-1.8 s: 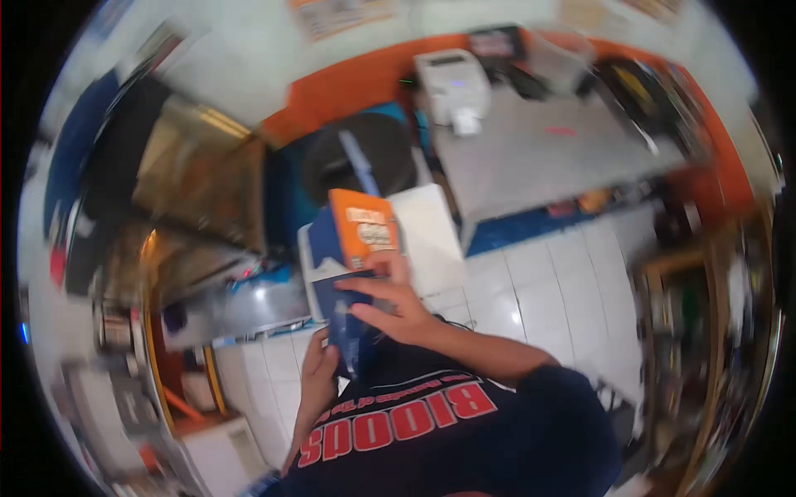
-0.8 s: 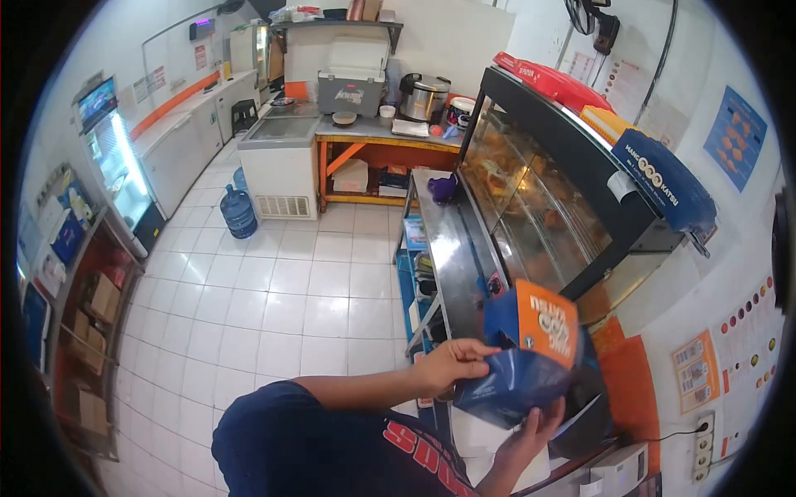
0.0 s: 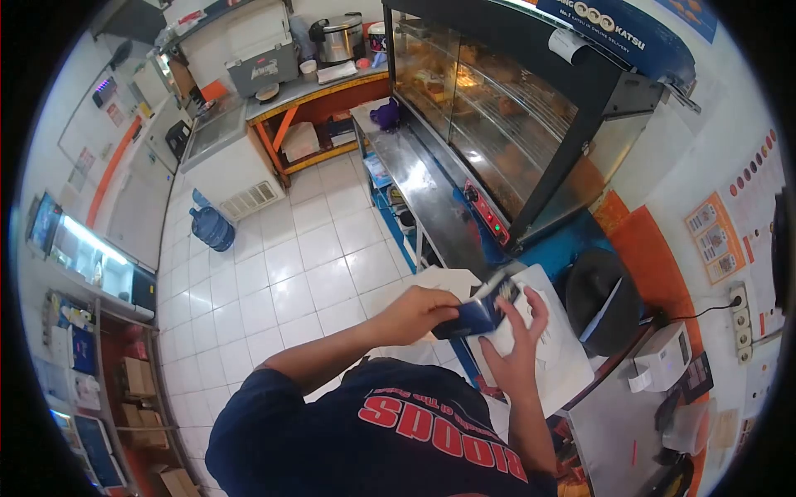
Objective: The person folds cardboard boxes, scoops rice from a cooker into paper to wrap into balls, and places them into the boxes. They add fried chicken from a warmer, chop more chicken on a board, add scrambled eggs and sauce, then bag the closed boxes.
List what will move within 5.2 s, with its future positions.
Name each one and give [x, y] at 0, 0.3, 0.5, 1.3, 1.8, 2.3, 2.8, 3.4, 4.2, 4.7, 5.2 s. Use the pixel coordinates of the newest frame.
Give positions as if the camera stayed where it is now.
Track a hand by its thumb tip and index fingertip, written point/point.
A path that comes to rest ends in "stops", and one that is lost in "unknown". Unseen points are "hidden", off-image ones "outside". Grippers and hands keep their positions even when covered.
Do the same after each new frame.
blue and orange cardboard box: [473, 308] [464, 300] [442, 302] [432, 311] [464, 215] [448, 197] stops
blue and orange cardboard box: [545, 345] [545, 345] [545, 345] [545, 345] [519, 333] [544, 334] [536, 346] [542, 307] [541, 316] [534, 305] [499, 307]
left hand: [454, 325]/[463, 312] [454, 282]/[460, 279] [465, 277]/[465, 270] [465, 273]/[477, 248] [435, 217]/[428, 217] [510, 353]/[512, 349] [486, 362]/[489, 361] [485, 307]/[494, 297] [526, 295]/[531, 291] [535, 293]/[538, 286] [502, 274]/[516, 262]
right hand: [487, 340]/[500, 305] [442, 360]/[480, 345] [468, 343]/[482, 334] [480, 312]/[498, 302] [514, 374]/[526, 384] [534, 369]/[527, 366] [506, 361]/[516, 352] [545, 359]/[545, 343] [515, 360]/[542, 348] [537, 322]/[543, 317] [512, 311]/[532, 296]

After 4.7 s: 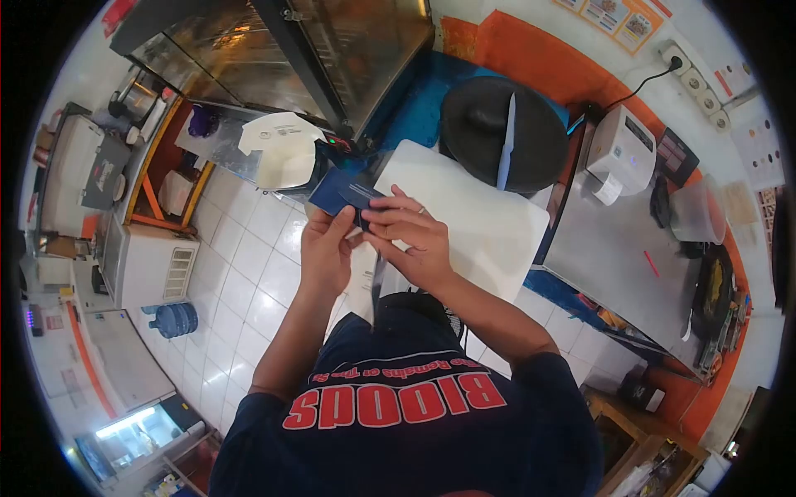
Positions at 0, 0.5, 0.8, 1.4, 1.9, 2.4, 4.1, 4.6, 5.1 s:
blue and orange cardboard box: [354, 224] [347, 237] [356, 191] [293, 154] [293, 154] hidden hidden hidden hidden
translucent plastic bowl: [118, 188] [118, 188] [118, 188] [118, 188] [118, 188] [118, 188] [115, 175] [148, 99] [230, 80]
left hand: [347, 210]/[349, 196] [318, 206]/[321, 184] [301, 184]/[304, 182] [213, 225]/[213, 220] [166, 224]/[168, 221] [174, 243]/[175, 245] [114, 179]/[116, 181] [140, 105]/[143, 104] [153, 99]/[156, 101]
right hand: [370, 242]/[370, 233] [358, 234]/[372, 200] [403, 197]/[397, 191] [299, 184]/[322, 173] [166, 242]/[172, 246] [158, 168]/[162, 168] [152, 95]/[153, 95] [145, 98]/[152, 97] [222, 83]/[229, 83]

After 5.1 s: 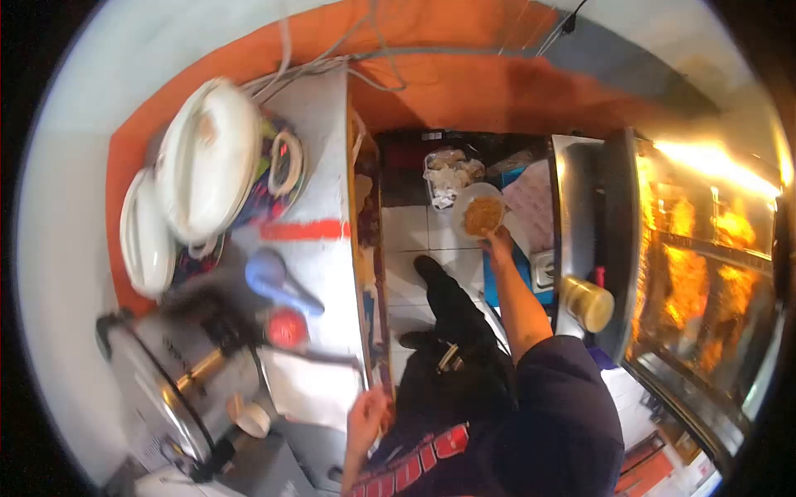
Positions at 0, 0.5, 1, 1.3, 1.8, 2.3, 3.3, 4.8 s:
translucent plastic bowl: [479, 211] [449, 177] [454, 175] [471, 170] [330, 349] [335, 476] hidden hidden
steel rice cooker lid: [139, 395] [139, 395] [139, 395] [139, 395] [139, 395] [139, 395] [149, 394] [58, 274]
blue plastic rice scoop: [276, 281] [276, 281] [276, 281] [276, 281] [276, 281] [276, 281] [259, 267] [170, 395]
left hand: [381, 399]/[381, 390] [381, 391]/[379, 386] [386, 393]/[383, 387] [386, 414]/[382, 407] [360, 456]/[339, 443] [351, 488]/[351, 482] [178, 493]/[151, 479] [120, 462]/[115, 455]
right hand: [483, 230]/[488, 220] [447, 194]/[461, 181] [454, 202]/[463, 186] [465, 187]/[478, 184] [368, 356]/[353, 337] [304, 446]/[298, 435] [275, 267]/[273, 251] [170, 383]/[173, 380]

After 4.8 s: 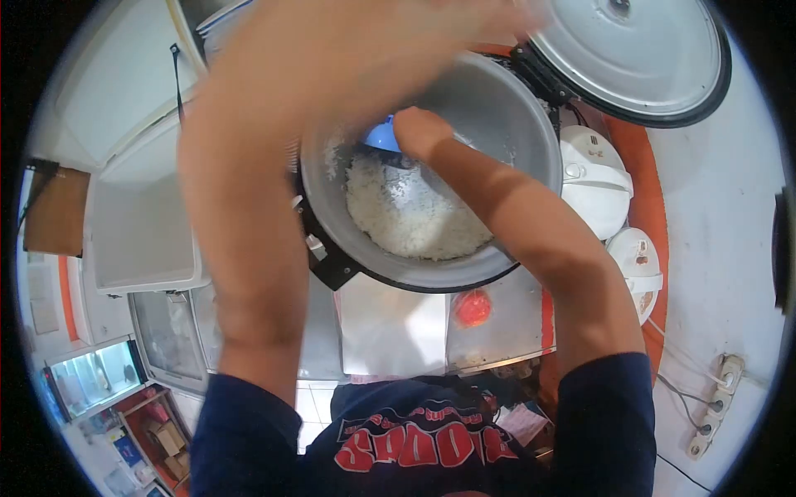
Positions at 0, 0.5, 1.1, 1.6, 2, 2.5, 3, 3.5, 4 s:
steel rice cooker lid: [628, 47] [637, 61] stops
blue plastic rice scoop: [384, 134] [370, 202] [389, 201] [393, 354] [383, 333] [389, 335] [499, 332] [519, 328] [519, 328]
left hand: [433, 47]/[412, 5] [316, 247]/[290, 239] [312, 260]/[281, 244] [356, 344]/[355, 305] [355, 357]/[354, 309] [354, 353]/[355, 306] [362, 311]/[365, 292] [364, 298]/[366, 283] [375, 298]/[376, 282]
right hand: [403, 139]/[399, 138] [402, 199]/[402, 201] [399, 223]/[399, 226] [398, 377]/[397, 374] [403, 358]/[390, 336] [408, 360]/[401, 336] [485, 356]/[508, 341] [431, 313]/[436, 295] [424, 303]/[425, 298]

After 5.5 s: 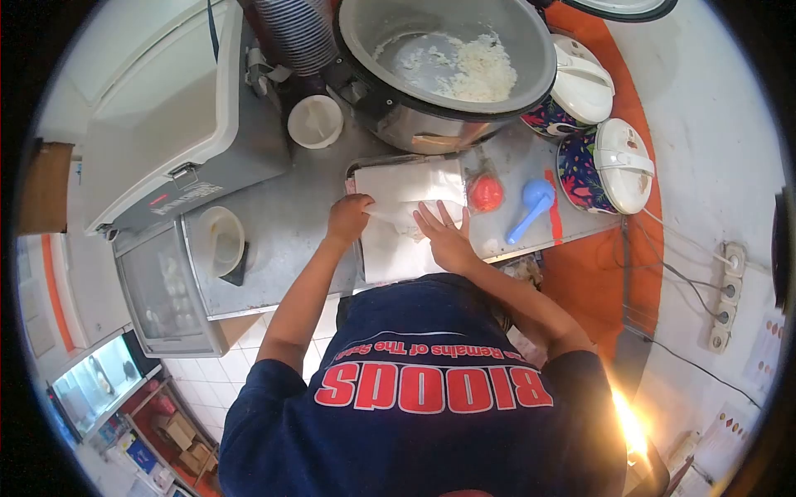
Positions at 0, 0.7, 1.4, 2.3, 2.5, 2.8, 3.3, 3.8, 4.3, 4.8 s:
blue plastic rice scoop: [535, 203] [535, 203] [535, 203] [535, 203] [535, 203] [535, 203] [535, 203] [535, 203] [567, 196] [448, 29]
white paper wrapper with rice ball: [405, 226] [408, 234] [410, 211] [411, 208] [410, 207] [403, 222] [418, 199] [519, 182] stops
left hand: [368, 211]/[372, 198] [390, 227]/[392, 216] [388, 202]/[387, 199] [383, 216]/[389, 209] [386, 209]/[388, 206] [389, 229]/[390, 215] [408, 226]/[408, 208] [422, 223]/[420, 197] [367, 181]/[358, 159] [355, 85]/[326, 61]
right hand: [440, 239]/[419, 213] [424, 237]/[423, 220] [437, 200]/[435, 199] [437, 200]/[433, 190] [433, 194]/[432, 193] [403, 209]/[421, 199] [406, 213]/[420, 184] [508, 182]/[532, 174] [556, 204]/[576, 208] [471, 29]/[468, 22]

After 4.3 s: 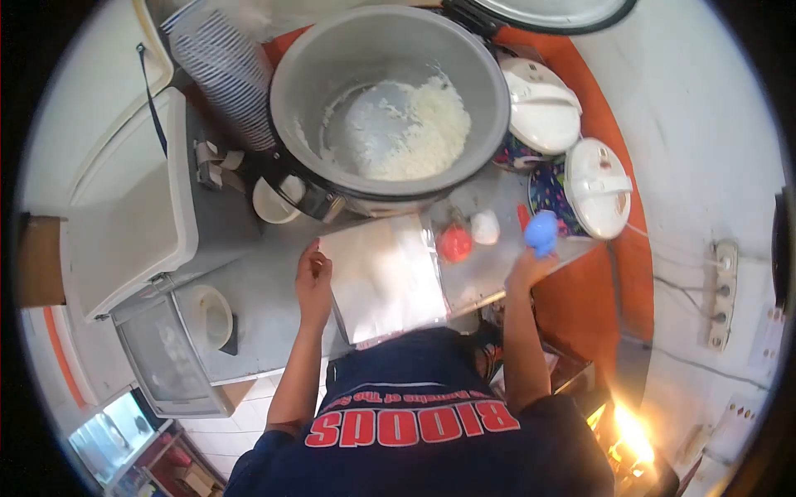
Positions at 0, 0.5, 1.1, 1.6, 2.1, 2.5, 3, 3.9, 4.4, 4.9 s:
blue plastic rice scoop: [541, 232] [392, 83] [373, 170] [371, 106] [348, 160] [341, 138] [411, 252] [395, 281] [513, 234] [514, 239]
white paper wrapper with rice ball: [386, 278] [386, 278] [386, 278] [386, 278] [386, 278] [386, 278] [386, 278] [386, 278] [381, 285] [379, 305]
left hand: [329, 263]/[318, 241] [292, 185]/[261, 162] [290, 190]/[262, 163] [290, 187]/[269, 159] [290, 188]/[273, 160] [290, 186]/[276, 159] [346, 284]/[329, 251] [346, 269]/[345, 245] [366, 244]/[357, 231] [353, 301]/[353, 292]
right hand: [530, 245]/[551, 245] [413, 80]/[410, 72] [395, 159]/[393, 161] [395, 103]/[384, 98] [369, 165]/[373, 165] [359, 147]/[360, 151] [418, 288]/[410, 281] [412, 313]/[407, 281] [492, 254]/[503, 235] [401, 307]/[379, 284]

